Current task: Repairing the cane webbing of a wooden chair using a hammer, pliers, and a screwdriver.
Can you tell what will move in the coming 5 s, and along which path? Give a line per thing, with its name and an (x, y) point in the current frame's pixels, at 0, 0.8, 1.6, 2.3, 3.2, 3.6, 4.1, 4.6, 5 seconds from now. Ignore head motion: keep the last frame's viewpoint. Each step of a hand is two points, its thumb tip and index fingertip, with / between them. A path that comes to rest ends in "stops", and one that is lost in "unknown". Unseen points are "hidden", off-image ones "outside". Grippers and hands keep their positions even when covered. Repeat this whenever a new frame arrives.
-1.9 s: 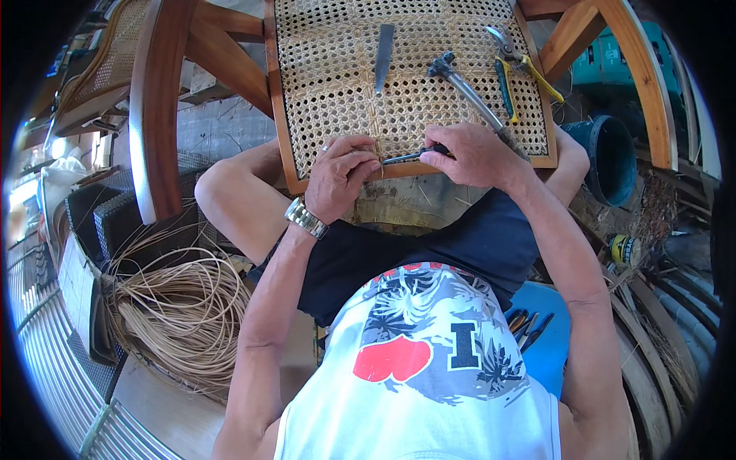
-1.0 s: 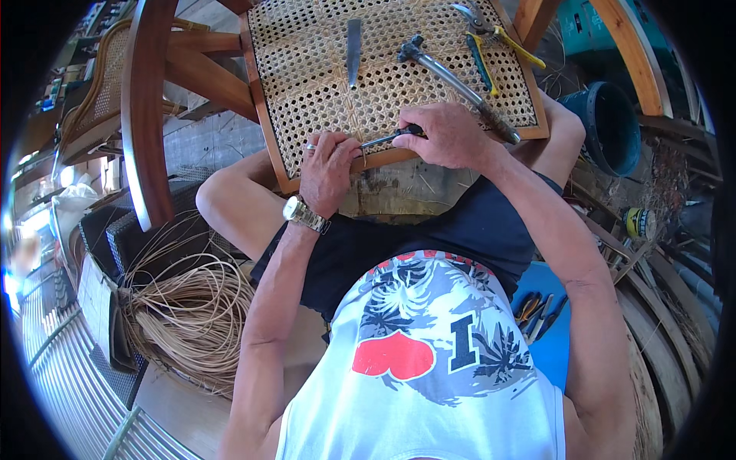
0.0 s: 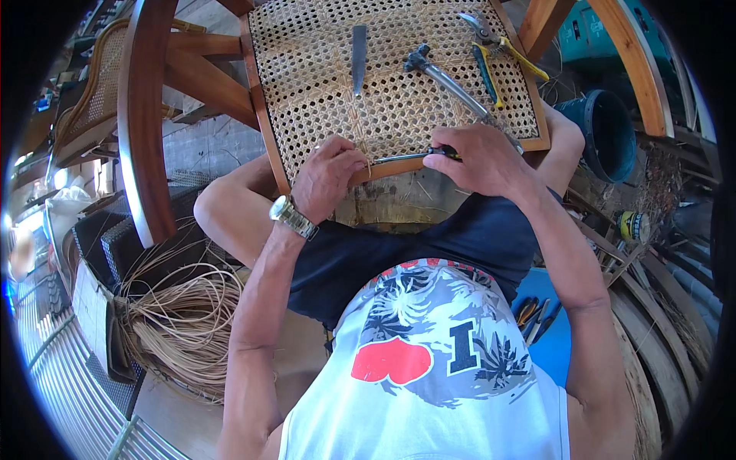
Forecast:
screwdriver with black and yellow handle: (423, 153) (410, 152) (418, 154) (419, 156) (409, 149) (409, 145) (412, 147) (448, 166) (446, 166)
left hand: (353, 164)/(361, 159) (364, 163)/(363, 159) (362, 166)/(363, 161) (352, 169)/(356, 153) (365, 167)/(363, 160) stops
right hand: (432, 157)/(444, 145) (413, 158)/(422, 146) (427, 161)/(437, 147) (426, 166)/(438, 152) (415, 156)/(423, 143) (413, 154)/(419, 139) (416, 156)/(426, 143) (455, 172)/(466, 160) (454, 172)/(470, 164)

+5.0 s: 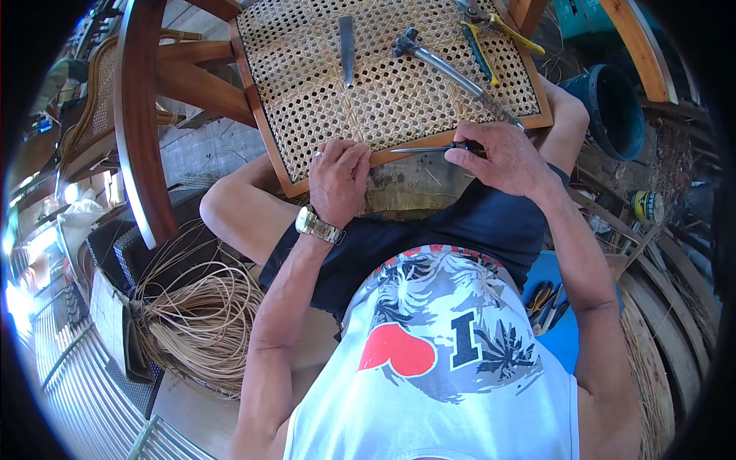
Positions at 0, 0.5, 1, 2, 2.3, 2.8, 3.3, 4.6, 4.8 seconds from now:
screwdriver with black and yellow handle: (444, 148) (452, 156) (457, 167) (444, 153) (442, 145) (416, 145) (402, 139) (366, 136) (357, 138)
claw hammer with metal shaft: (455, 75) (455, 75) (455, 75) (455, 75) (455, 75) (455, 75) (455, 75) (457, 84) (623, 150)
left hand: (367, 155)/(366, 149) (367, 169)/(372, 154) (367, 151)/(368, 146) (368, 149)/(365, 146) (375, 147)/(371, 139) (363, 145)/(359, 140) (367, 141)/(362, 133) (389, 124)/(385, 137) (383, 123)/(384, 121)
right hand: (452, 154)/(470, 145) (458, 164)/(472, 155) (460, 173)/(475, 163) (449, 163)/(466, 153) (448, 152)/(465, 142) (422, 148)/(438, 142) (410, 139)/(426, 134) (491, 118)/(492, 115) (517, 197)/(505, 173)

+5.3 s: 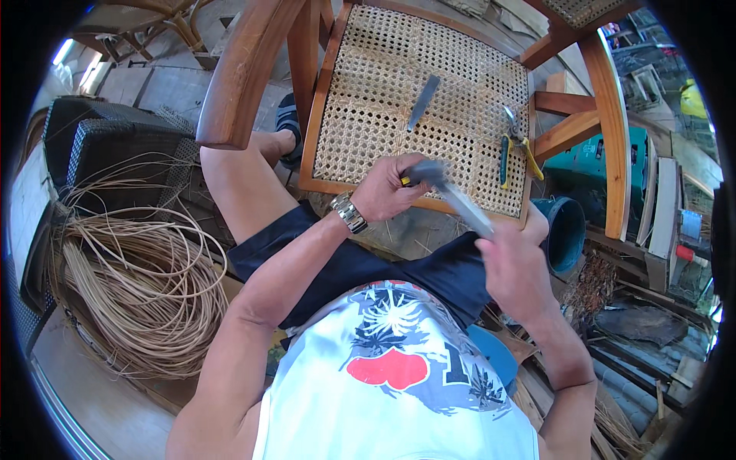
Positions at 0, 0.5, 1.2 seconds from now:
claw hammer with metal shaft: (469, 212) (508, 214) (488, 258)
left hand: (435, 183)/(438, 178) (430, 165)/(413, 184) (420, 177)/(413, 174)
right hand: (490, 243)/(503, 222) (499, 241)/(500, 236) (478, 272)/(478, 281)

